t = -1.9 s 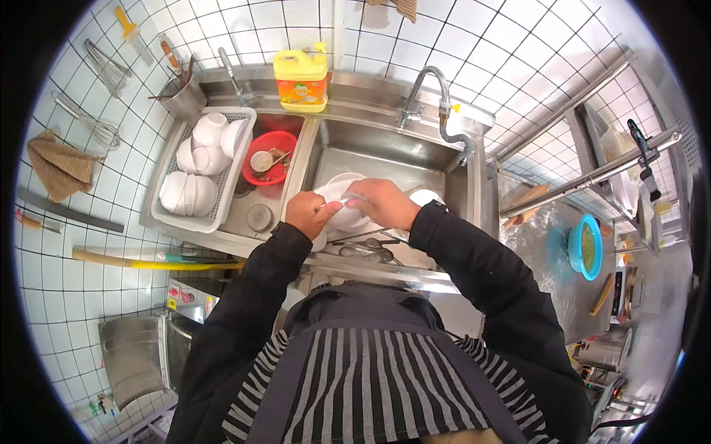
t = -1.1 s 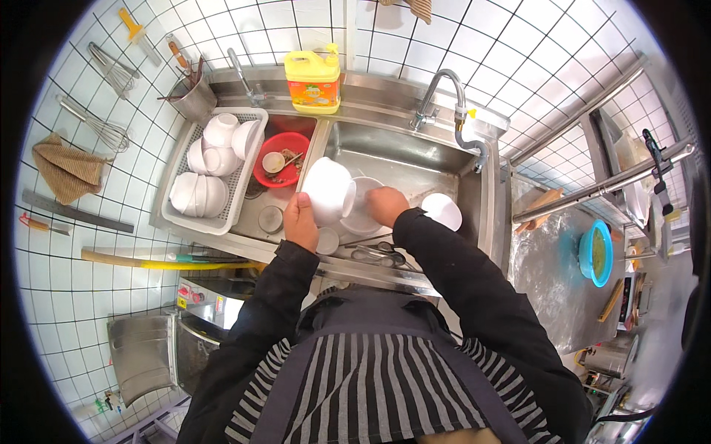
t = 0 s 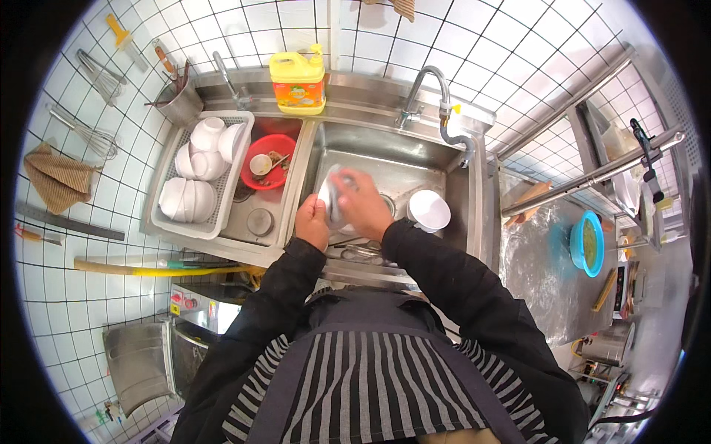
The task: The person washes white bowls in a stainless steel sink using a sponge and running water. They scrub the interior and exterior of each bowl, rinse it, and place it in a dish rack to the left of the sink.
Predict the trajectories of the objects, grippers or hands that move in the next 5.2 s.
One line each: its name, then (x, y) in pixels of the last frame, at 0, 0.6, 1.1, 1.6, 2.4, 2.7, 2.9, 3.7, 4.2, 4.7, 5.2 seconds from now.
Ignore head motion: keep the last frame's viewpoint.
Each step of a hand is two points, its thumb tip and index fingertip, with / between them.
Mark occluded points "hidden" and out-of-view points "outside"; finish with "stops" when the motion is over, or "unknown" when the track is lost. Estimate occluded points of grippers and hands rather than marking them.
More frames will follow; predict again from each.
white bowl: (331, 196) (331, 191) (338, 192) (319, 174) (325, 190) (324, 200) (326, 186) (324, 186) (331, 192) (328, 196) (325, 201)
gray scrubbing cloth: (337, 193) (340, 186) (353, 170) (337, 190) (353, 183) (328, 167) (316, 189) (313, 191) (361, 163) (352, 166) (347, 182)
left hand: (321, 198)/(329, 198) (313, 195)/(323, 195) (314, 195)/(325, 190) (318, 189)/(322, 177) (284, 195)/(305, 182) (300, 184)/(320, 183) (290, 183)/(313, 178) (284, 181)/(310, 176) (281, 178)/(310, 171) (285, 181)/(312, 180) (297, 181)/(316, 182)
right hand: (340, 202)/(335, 175) (347, 191)/(344, 165) (360, 169)/(348, 162) (335, 203)/(344, 170) (352, 198)/(354, 170) (338, 200)/(333, 174) (327, 236)/(317, 207) (324, 249)/(315, 211) (359, 202)/(364, 166) (336, 216)/(347, 169) (349, 215)/(346, 190)

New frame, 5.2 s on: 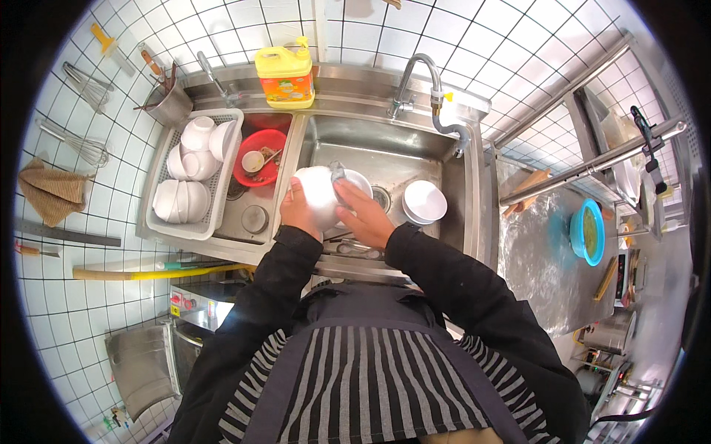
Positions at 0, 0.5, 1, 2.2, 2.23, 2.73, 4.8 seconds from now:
white bowl: (317, 196) (399, 184) (419, 199) (426, 199) stops
white bowl: (357, 186) (357, 186) (357, 186) (343, 196) (344, 196) (339, 206) (319, 162)
gray scrubbing cloth: (338, 176) (430, 229) (431, 247) hidden hidden hidden outside
left hand: (287, 178)/(307, 177) (423, 203)/(411, 193) (419, 222)/(418, 220) (320, 204)/(310, 191) (319, 204)/(310, 191) (319, 209)/(311, 199) (306, 177)/(283, 146)
right hand: (341, 210)/(337, 185) (444, 218)/(438, 214) (466, 239)/(460, 232) (369, 196)/(373, 182) (369, 196)/(373, 181) (362, 211)/(358, 206) unknown

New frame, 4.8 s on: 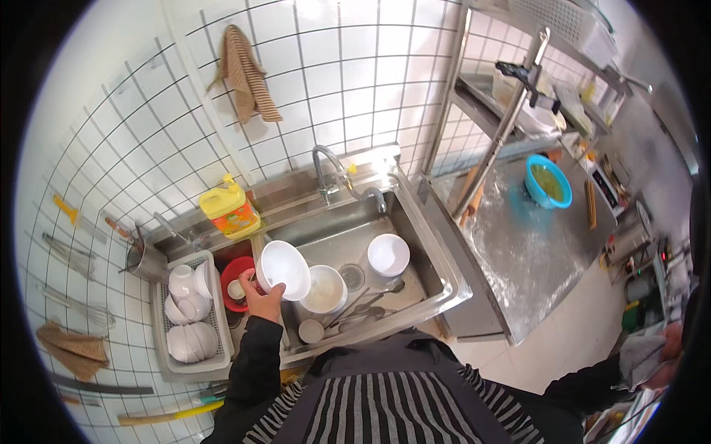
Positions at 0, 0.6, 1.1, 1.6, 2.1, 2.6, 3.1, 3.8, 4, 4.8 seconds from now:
white bowl: (283, 270) (293, 277) (281, 275) (287, 257) (286, 259) (282, 260) (285, 256) (278, 284) (277, 294) (287, 300)
gray scrubbing cloth: (641, 357) (454, 291) (386, 292) (386, 292) (386, 292) (386, 292) (386, 292) (386, 292) (387, 295) (352, 284)
left hand: (281, 285)/(252, 268) (288, 292)/(261, 273) (275, 290)/(249, 271) (275, 271)/(253, 250) (276, 274)/(250, 256) (271, 276)/(246, 259) (279, 270)/(251, 258) (274, 303)/(247, 297) (270, 315)/(252, 309) (284, 318)/(265, 312)

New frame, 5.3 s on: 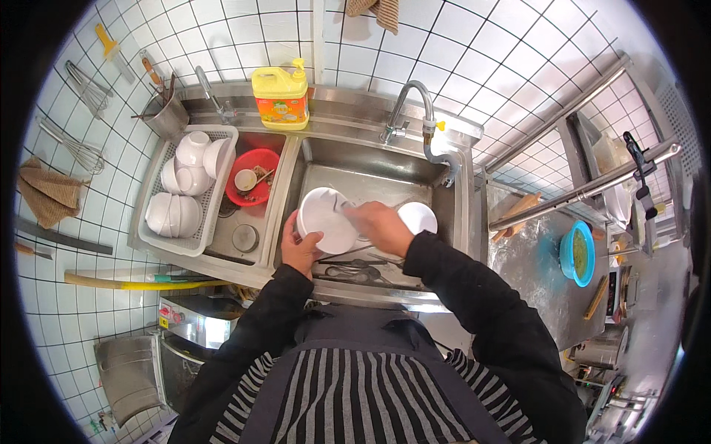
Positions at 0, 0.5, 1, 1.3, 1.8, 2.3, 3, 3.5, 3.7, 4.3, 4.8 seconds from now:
white bowl: (328, 220) (320, 214) (319, 217) (317, 221) (315, 211) (317, 216) (319, 213) (328, 217) (321, 217) (327, 223) (328, 228)
gray scrubbing cloth: (345, 210) (330, 214) (322, 229) (326, 231) (320, 234) (314, 238) (314, 241) (325, 243) (330, 243) (316, 255) (334, 242)
left hand: (319, 235)/(298, 212) (317, 229)/(300, 198) (306, 216)/(301, 195) (304, 214)/(303, 197) (301, 210)/(297, 200) (296, 215)/(289, 205) (301, 215)/(304, 209) (305, 220)/(306, 214) (305, 215)/(314, 213) (307, 225)/(316, 222) (311, 227)/(322, 225)
right hand: (364, 227)/(352, 209) (344, 254)/(321, 229) (342, 251)/(324, 227) (335, 255)/(320, 236) (316, 247)/(316, 235) (316, 244)/(309, 236) (332, 250)/(327, 243) (330, 253)/(322, 244) (342, 252)/(336, 246) (337, 263)/(330, 256) (350, 256)/(339, 249)

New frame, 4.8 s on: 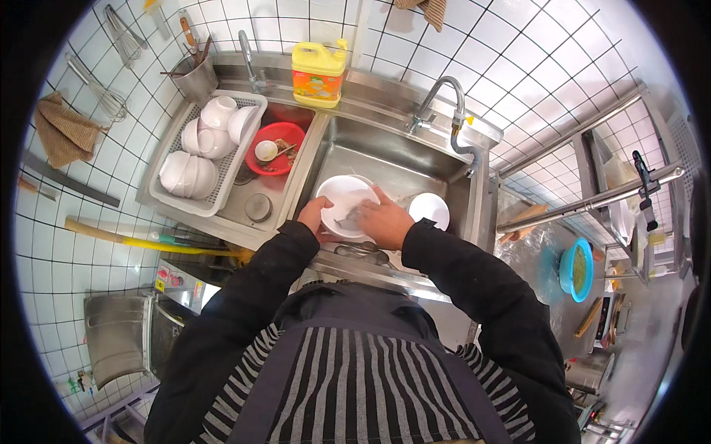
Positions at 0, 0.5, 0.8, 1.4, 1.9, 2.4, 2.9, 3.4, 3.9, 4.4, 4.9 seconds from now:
white bowl: (347, 205) (346, 194) (345, 201) (350, 198) (346, 207) (348, 212) (347, 192) stops
gray scrubbing cloth: (351, 219) (338, 223) (348, 227) (347, 229) (347, 231) (344, 214) (367, 210) (376, 173) (374, 174) (372, 175) (373, 163)
left hand: (330, 201)/(340, 202) (324, 195)/(326, 192) (328, 193)/(342, 196) (325, 198)/(323, 192) (336, 203)/(337, 203) (332, 208)/(332, 198) (341, 193)/(325, 168) (342, 206)/(336, 171) (346, 204)/(337, 168) (345, 203)/(334, 167) (336, 184)/(317, 159)
right hand: (365, 235)/(355, 226) (351, 232)/(346, 227) (356, 237)/(345, 230) (354, 238)/(349, 228) (355, 246)/(343, 232) (367, 243)/(351, 215) (377, 222)/(368, 210) (374, 184)/(370, 180) (350, 211)/(360, 177) (354, 202)/(362, 178) (364, 188)/(372, 166)

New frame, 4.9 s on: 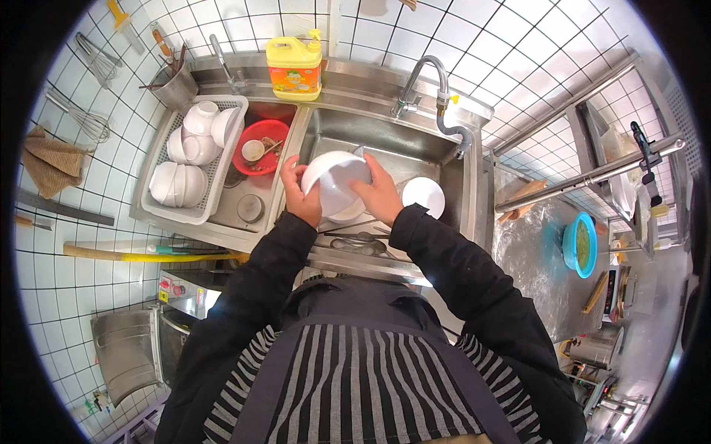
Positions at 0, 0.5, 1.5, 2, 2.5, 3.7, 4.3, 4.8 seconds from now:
white bowl: (336, 182) (351, 192) (348, 190) (342, 176) (338, 180) (337, 176) (357, 175) (423, 198)
gray scrubbing cloth: (359, 152) (352, 158) (360, 156) hidden hidden (373, 198) (379, 219) (406, 226)
left hand: (322, 178)/(300, 154) (330, 186)/(337, 161) (324, 195)/(329, 168) (324, 190)/(316, 169) (317, 181)/(318, 163) (324, 176)/(318, 158) (346, 177)/(335, 165) (319, 200)/(308, 184)
right hand: (351, 179)/(358, 156) (368, 173)/(359, 160) (368, 169)/(364, 160) (361, 173)/(364, 161) (357, 175)/(357, 162) (361, 174)/(368, 181) (373, 191)/(369, 187) (425, 214)/(428, 216)

